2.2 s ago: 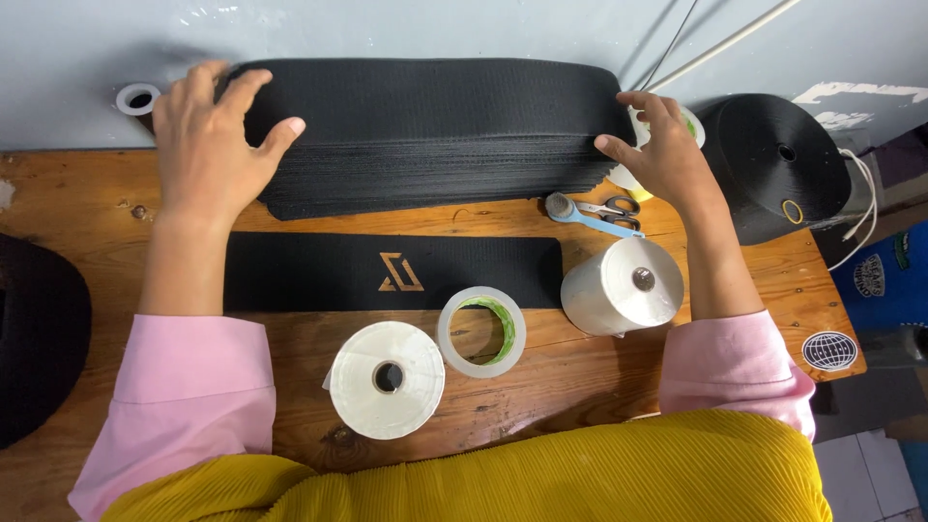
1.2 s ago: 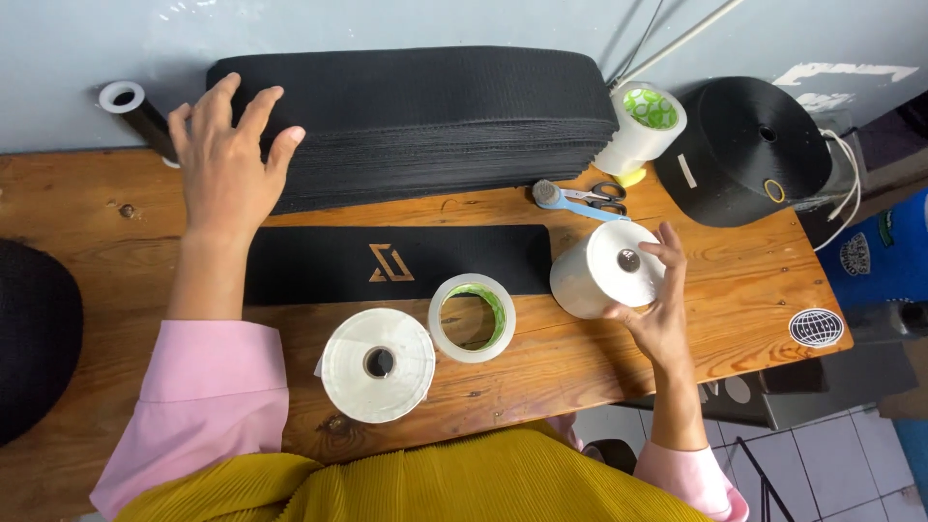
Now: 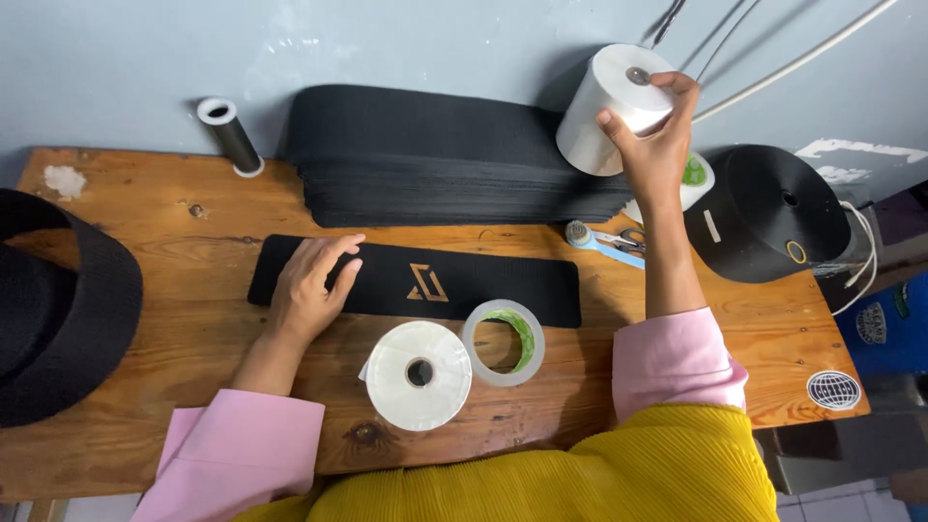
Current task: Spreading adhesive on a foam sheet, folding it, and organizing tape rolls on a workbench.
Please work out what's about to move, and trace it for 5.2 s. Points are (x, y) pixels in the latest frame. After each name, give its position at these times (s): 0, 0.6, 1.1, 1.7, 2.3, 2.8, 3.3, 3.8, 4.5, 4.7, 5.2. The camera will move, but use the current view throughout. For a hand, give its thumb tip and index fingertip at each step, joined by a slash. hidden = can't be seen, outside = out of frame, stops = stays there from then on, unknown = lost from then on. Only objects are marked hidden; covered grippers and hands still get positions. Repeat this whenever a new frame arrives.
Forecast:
white plastic film roll: (419, 374) (419, 374) (415, 373) (400, 356) (313, 129) (353, 79) (348, 103) stops
clear tape roll with green core: (503, 342) (503, 342) (505, 342) (495, 335) (491, 330) (491, 330) (507, 283) (497, 115) stops
left hand: (355, 260)/(360, 238) (359, 270)/(364, 251) (413, 451)/(373, 328) (411, 418)/(364, 334) (364, 186)/(228, 112) (396, 119)/(316, 38) (354, 177)/(268, 96) (321, 241)/(303, 203) (296, 247)/(278, 217) (300, 252)/(285, 219) (298, 254)/(287, 223)
right hand: (602, 111)/(653, 86) (588, 212)/(603, 190) (508, 334)/(485, 315) (520, 380)/(513, 353) (512, 380)/(516, 336) (515, 379)/(515, 333) (518, 336)/(537, 299) (481, 155)/(517, 124) (525, 268)/(537, 246) (513, 289)/(516, 250) (508, 284)/(521, 257)

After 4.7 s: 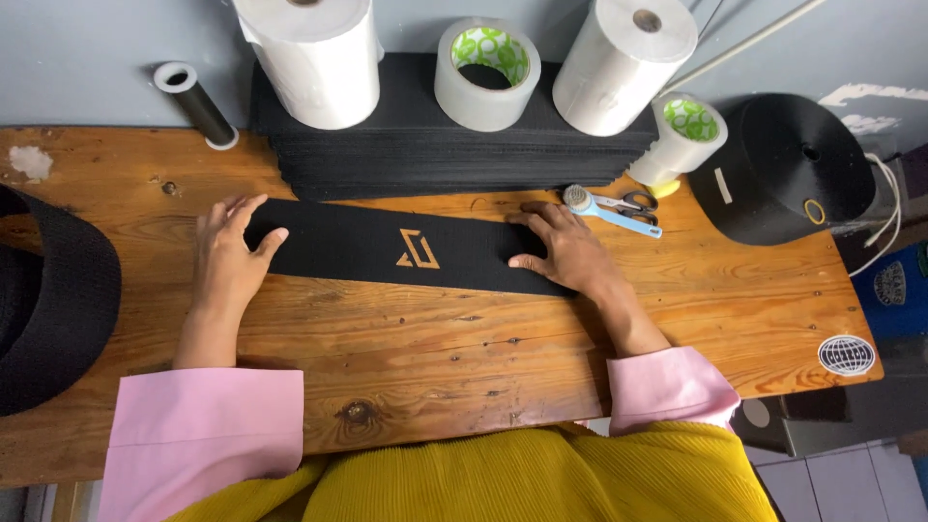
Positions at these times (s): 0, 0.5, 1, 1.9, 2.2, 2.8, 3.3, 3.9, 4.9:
right hand: (508, 262)/(511, 221) (502, 257)/(517, 228) (477, 206)/(481, 200) (475, 210)/(472, 207) (489, 239)/(480, 238) (503, 264)/(497, 272) (508, 276)/(503, 286) (495, 290)/(487, 297) (455, 408)/(423, 384)

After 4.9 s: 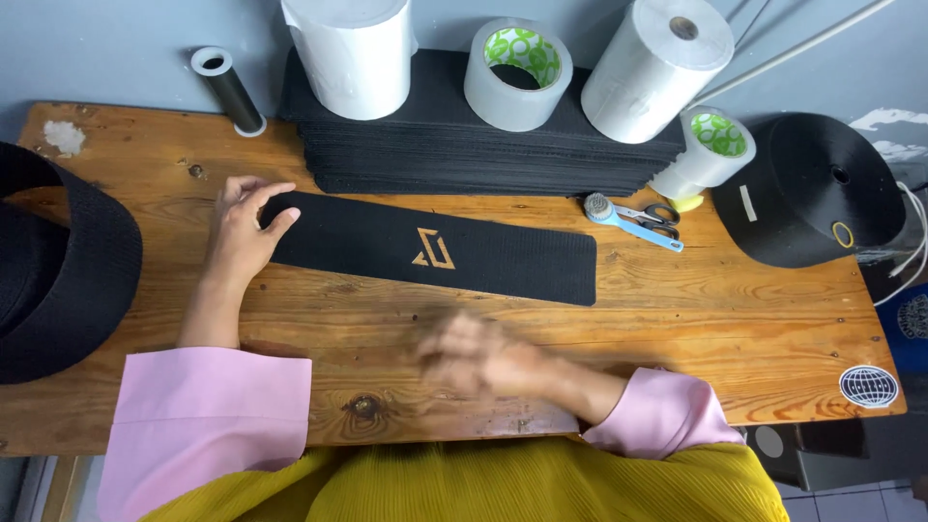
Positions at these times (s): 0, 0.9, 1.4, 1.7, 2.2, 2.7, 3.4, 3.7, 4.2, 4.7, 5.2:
black strip with logo cutout: (429, 248) (431, 245) (429, 248) (429, 247) (429, 247) (433, 243) (440, 242) (442, 241) (443, 245) stops
loose roll of black strap: (46, 264) (46, 264) (46, 264) (46, 264) (47, 255) (62, 256) (79, 251) (79, 254) (89, 256) (112, 254) (112, 252)
left hand: (293, 214)/(290, 186) (309, 225)/(298, 192) (311, 228)/(300, 195) (253, 200)/(232, 166) (120, 249)/(50, 209) (203, 265)/(188, 236) (285, 304)/(279, 218) (348, 304)/(365, 247) (443, 318)/(454, 267) (476, 262)/(470, 247) (472, 248)/(462, 245)
right hand: (466, 403)/(434, 378) (635, 201)/(636, 189) (653, 222)/(656, 210) (655, 221)/(652, 209) (586, 207)/(586, 210) (495, 280)/(494, 230) (499, 274)/(500, 223) (499, 272)/(501, 222) (500, 280)/(507, 221) (511, 268)/(515, 214) (520, 245)/(520, 237)

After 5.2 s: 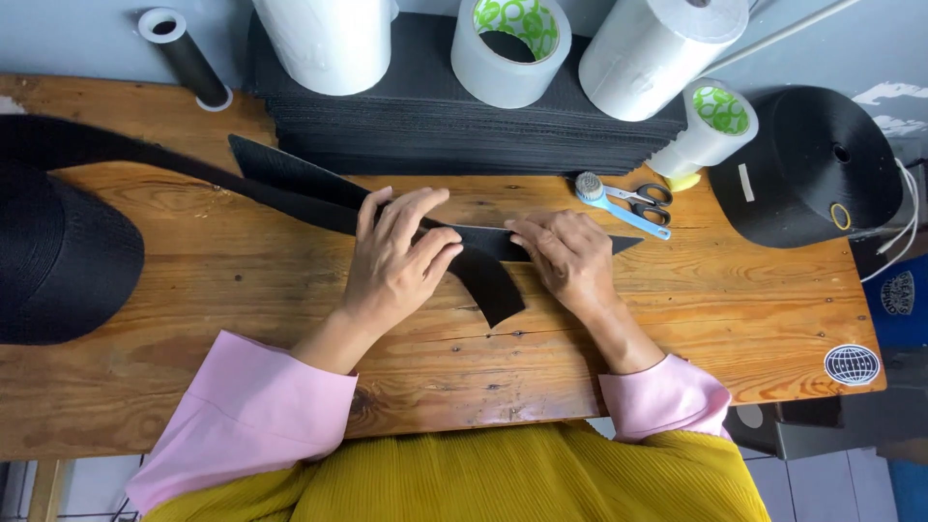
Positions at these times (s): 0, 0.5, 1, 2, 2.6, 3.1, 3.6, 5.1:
black strip with logo cutout: (438, 232) (435, 206) (435, 196) (524, 186) (515, 271) (590, 253) (558, 238) (446, 221)
loose roll of black strap: (55, 255) (62, 253) (52, 252) (58, 251) (59, 251) (57, 253) (47, 250) (85, 248)
left hand: (462, 239)/(451, 237) (460, 213)/(458, 214) (438, 209)/(443, 198) (442, 211)/(442, 209) (407, 201)/(442, 191) (394, 190)/(444, 184) (452, 227)/(438, 191) (440, 208)/(473, 191)
right hand: (513, 235)/(513, 226) (504, 247)/(523, 221) (527, 226)/(537, 209) (645, 185)/(643, 182) (662, 256)/(649, 240) (711, 220)/(713, 219) (659, 210)/(659, 216) (533, 223)/(543, 197)

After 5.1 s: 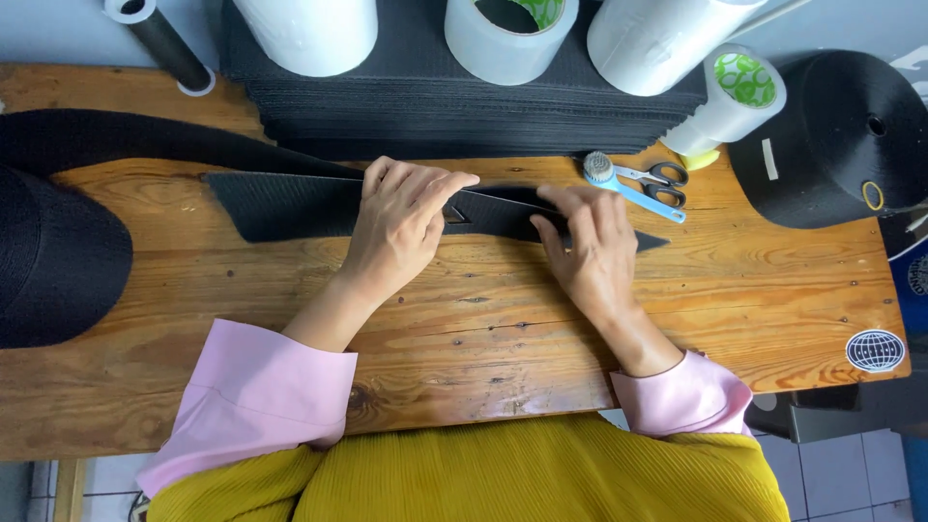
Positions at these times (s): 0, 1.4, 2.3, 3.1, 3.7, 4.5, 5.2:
black strip with logo cutout: (444, 212) (415, 199) (389, 176) (377, 168) (376, 160) (390, 162) (391, 160)
loose roll of black strap: (51, 258) (54, 257) (45, 256) (78, 256) (83, 260) (95, 254) (96, 254)
left hand: (437, 198)/(471, 180) (379, 176)/(397, 172) (286, 137)/(281, 131) (231, 125)/(225, 124) (224, 123)/(219, 123) (210, 109)/(219, 105) (212, 105)/(212, 107)
right hand: (537, 212)/(547, 185) (581, 200)/(579, 188) (564, 204)/(592, 201) (571, 195)/(580, 186) (579, 189)/(587, 193) (591, 185)/(600, 198) (597, 184)/(608, 215)

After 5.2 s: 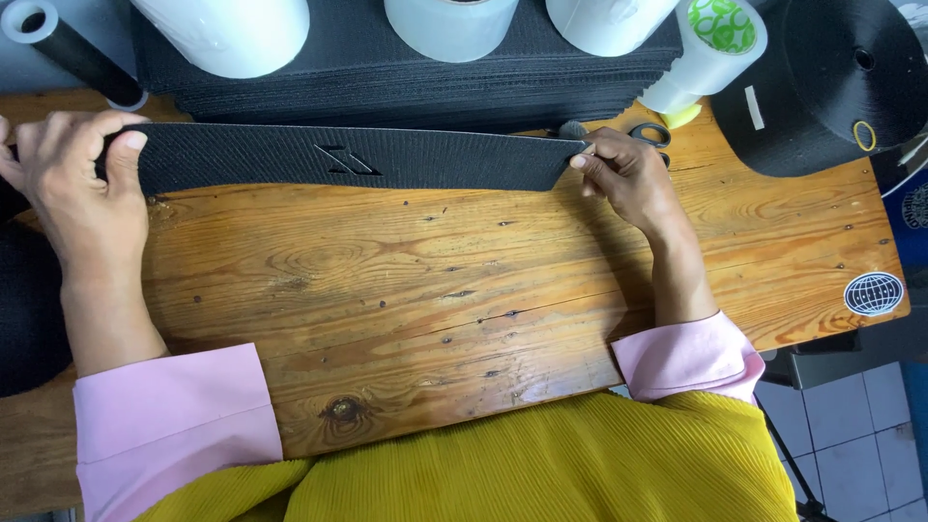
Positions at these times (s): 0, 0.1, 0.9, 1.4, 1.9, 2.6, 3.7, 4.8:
black strip with logo cutout: (347, 158) (347, 158) (349, 157) (350, 158) (358, 150) (381, 159) stops
left hand: (140, 122)/(142, 124) (144, 122)/(141, 124) (146, 126)/(138, 117) (150, 126)/(138, 117) (159, 124)/(148, 123) (182, 148)/(168, 146) (177, 150)/(160, 153) (170, 147)/(159, 145)
right hand: (572, 157)/(586, 189) (572, 156)/(587, 186) (571, 161)/(576, 175) (574, 158)/(577, 173) (579, 150)/(580, 159) (596, 134)/(608, 153) (596, 138)/(606, 156) (592, 144)/(610, 158)

